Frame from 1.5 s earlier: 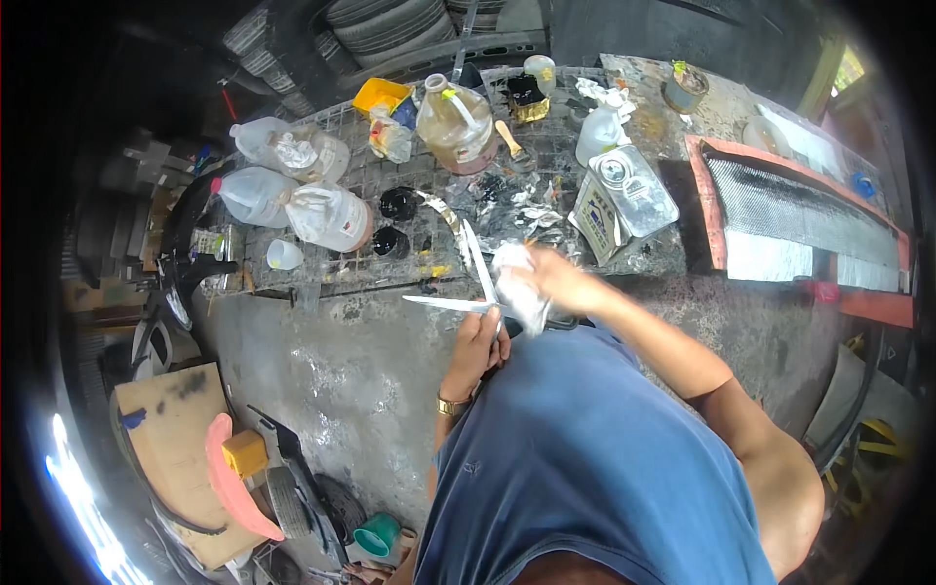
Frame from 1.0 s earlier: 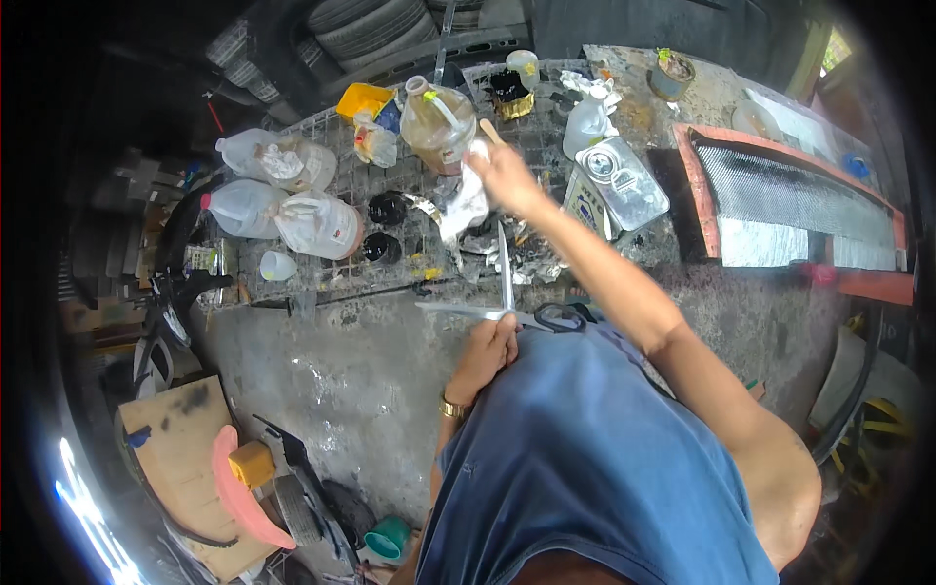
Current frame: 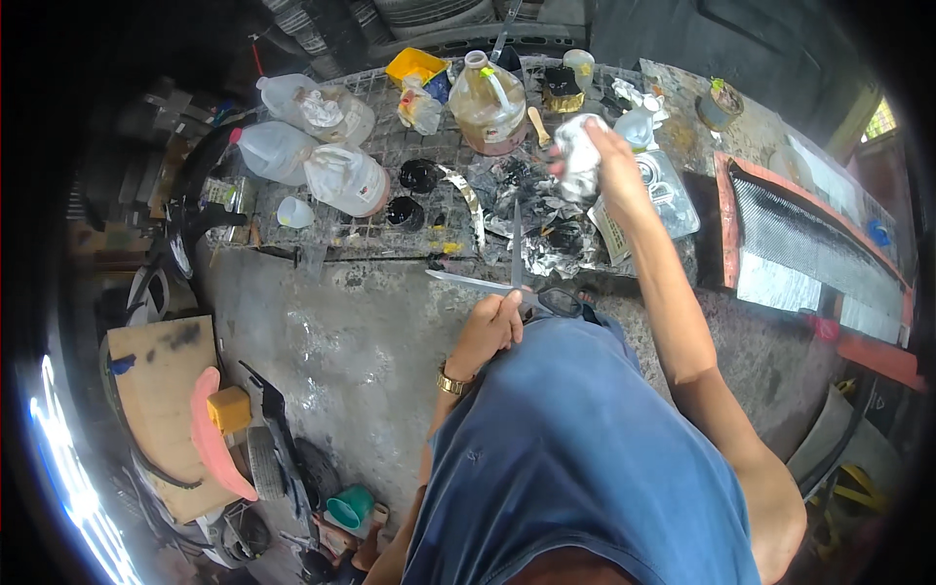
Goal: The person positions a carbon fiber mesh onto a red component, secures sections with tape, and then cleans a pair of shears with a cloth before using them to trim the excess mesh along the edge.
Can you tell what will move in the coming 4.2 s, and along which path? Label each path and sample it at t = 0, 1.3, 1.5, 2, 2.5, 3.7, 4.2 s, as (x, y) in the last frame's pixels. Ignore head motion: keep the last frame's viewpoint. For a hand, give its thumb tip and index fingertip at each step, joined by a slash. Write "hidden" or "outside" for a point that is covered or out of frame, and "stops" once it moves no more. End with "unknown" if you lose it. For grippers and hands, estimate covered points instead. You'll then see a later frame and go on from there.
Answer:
black-handled metal shears: (516, 291) (468, 247) (477, 245) (466, 246) (462, 251) (479, 256) (462, 248)
white cloth: (578, 155) (570, 208) (515, 241) (560, 228) (585, 257) (565, 258) (629, 219)
left hand: (518, 296)/(520, 329) (459, 261)/(475, 222) (469, 255)/(481, 215) (453, 259)/(468, 219) (455, 265)/(459, 229) (469, 271)/(466, 247) (450, 261)/(445, 235)
right hand: (589, 120)/(567, 132) (558, 197)/(551, 206) (498, 254)/(504, 237) (549, 205)/(539, 223) (569, 252)/(577, 251) (540, 239)/(550, 245) (609, 214)/(600, 204)

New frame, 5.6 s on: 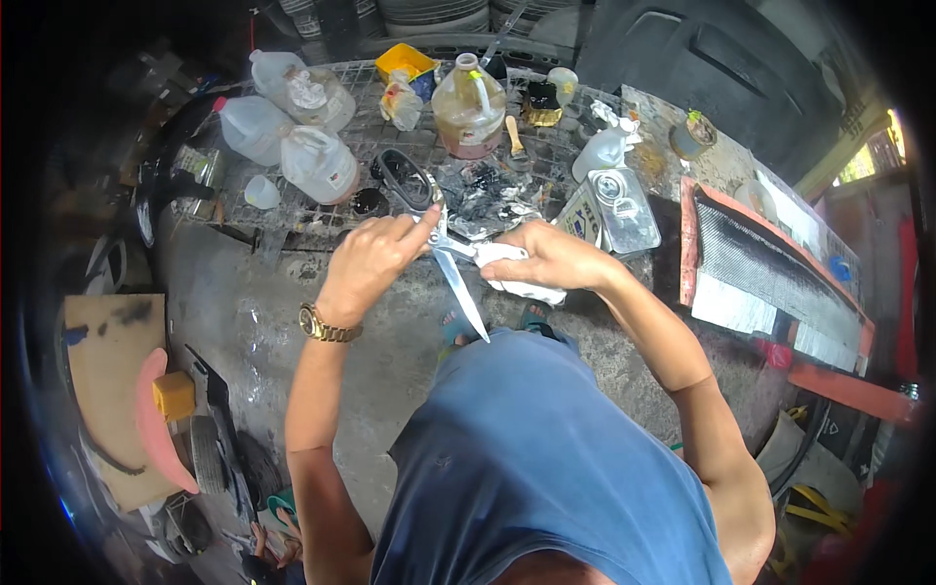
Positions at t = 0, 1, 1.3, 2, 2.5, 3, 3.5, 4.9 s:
black-handled metal shears: (439, 241) (454, 238) (468, 253) (387, 205) (435, 230) (458, 265) (387, 278) (636, 347)
white cloth: (515, 273) (492, 260) (525, 279) (530, 273) (487, 229) (508, 213) (483, 225) (643, 220)
left hand: (416, 253)/(436, 208) (432, 252)/(454, 215) (439, 260)/(476, 228) (385, 218)/(372, 178) (424, 265)/(402, 241) (457, 279)/(453, 296) (382, 290)/(387, 307) (648, 353)/(632, 352)
right hand: (486, 276)/(500, 273) (480, 259)/(477, 245) (525, 281)/(501, 274) (521, 253)/(512, 250) (478, 204)/(475, 202) (510, 173)/(503, 176) (492, 246)/(483, 217) (551, 463)/(531, 463)

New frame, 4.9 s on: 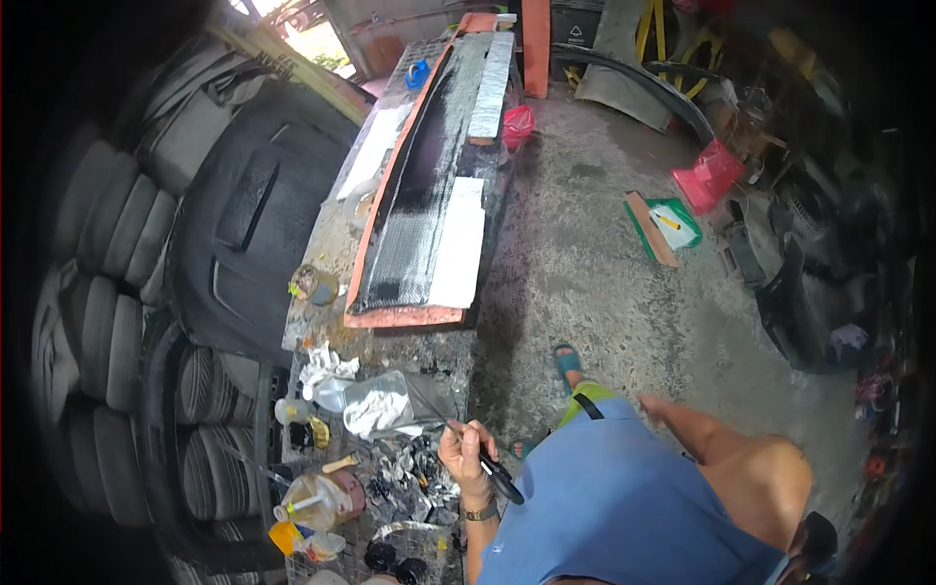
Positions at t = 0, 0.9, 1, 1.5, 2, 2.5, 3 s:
black-handled metal shears: (465, 439) (593, 142) (594, 127) (679, 210) (606, 83) (559, 56) (493, 42)
left hand: (469, 428)/(472, 437) (605, 139)/(596, 146) (605, 121)/(595, 126) (589, 62)/(581, 70) (563, 49)/(561, 52) (498, 33)/(493, 34) (474, 41)/(462, 41)
right hand: (634, 390)/(638, 405) (606, 168)/(589, 173) (602, 147)/(589, 153) (664, 209)/(669, 217) (599, 80)/(605, 84) (558, 58)/(563, 61) (494, 44)/(498, 45)

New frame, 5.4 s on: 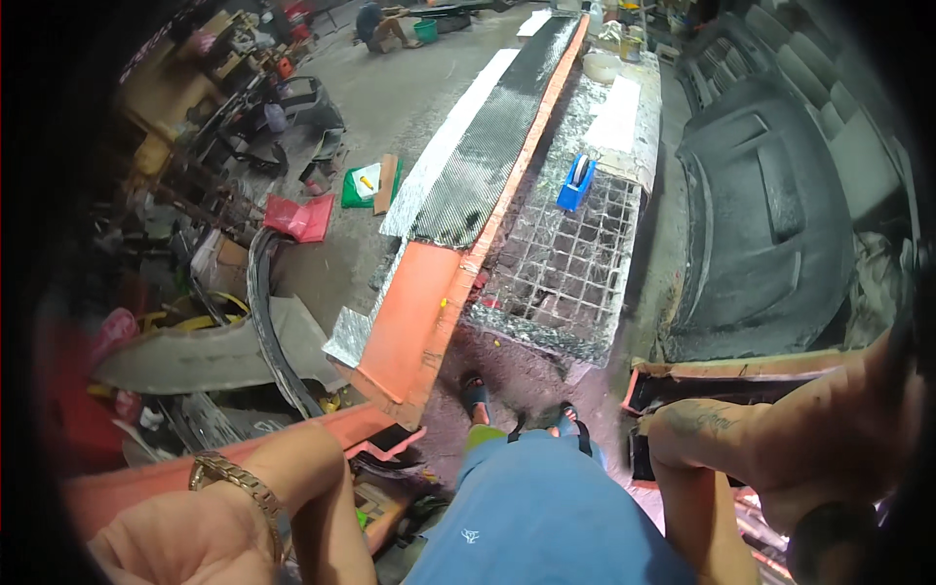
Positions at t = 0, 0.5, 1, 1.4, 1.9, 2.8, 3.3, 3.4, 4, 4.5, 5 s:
black-handled metal shears: hidden hidden (557, 304) (520, 290) (503, 280) (490, 280) (490, 281) (492, 281) (489, 275) stops

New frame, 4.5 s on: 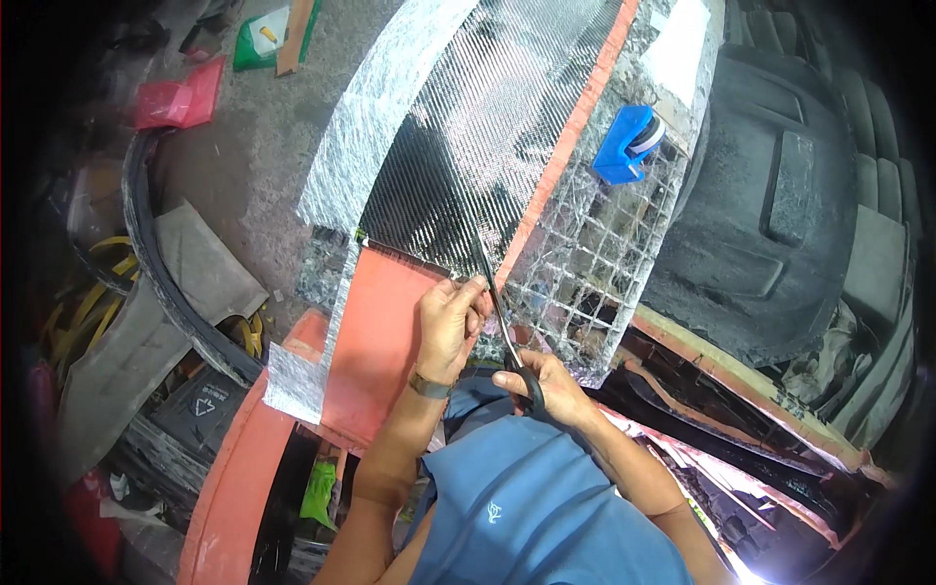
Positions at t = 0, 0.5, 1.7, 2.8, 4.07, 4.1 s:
left hand: (480, 280)/(479, 292) (465, 265)/(468, 285) (473, 271)/(474, 285) stops

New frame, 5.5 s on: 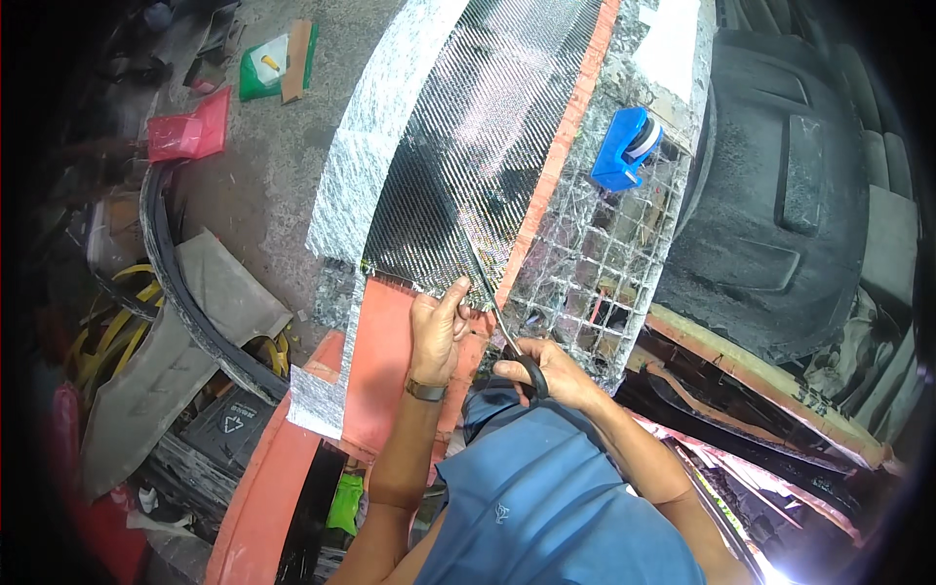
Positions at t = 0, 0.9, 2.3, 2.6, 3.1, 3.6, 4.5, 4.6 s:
left hand: (464, 282)/(465, 296) (463, 283)/(461, 303) (444, 307)/(451, 271) (448, 303)/(458, 268) (445, 295)/(457, 273) stops
right hand: (496, 366)/(509, 375) (489, 358)/(497, 366) (519, 382)/(523, 392) (516, 383)/(520, 393) (517, 387)/(523, 393) (509, 379)/(515, 388) (499, 371)/(509, 382) (499, 372)/(509, 383)

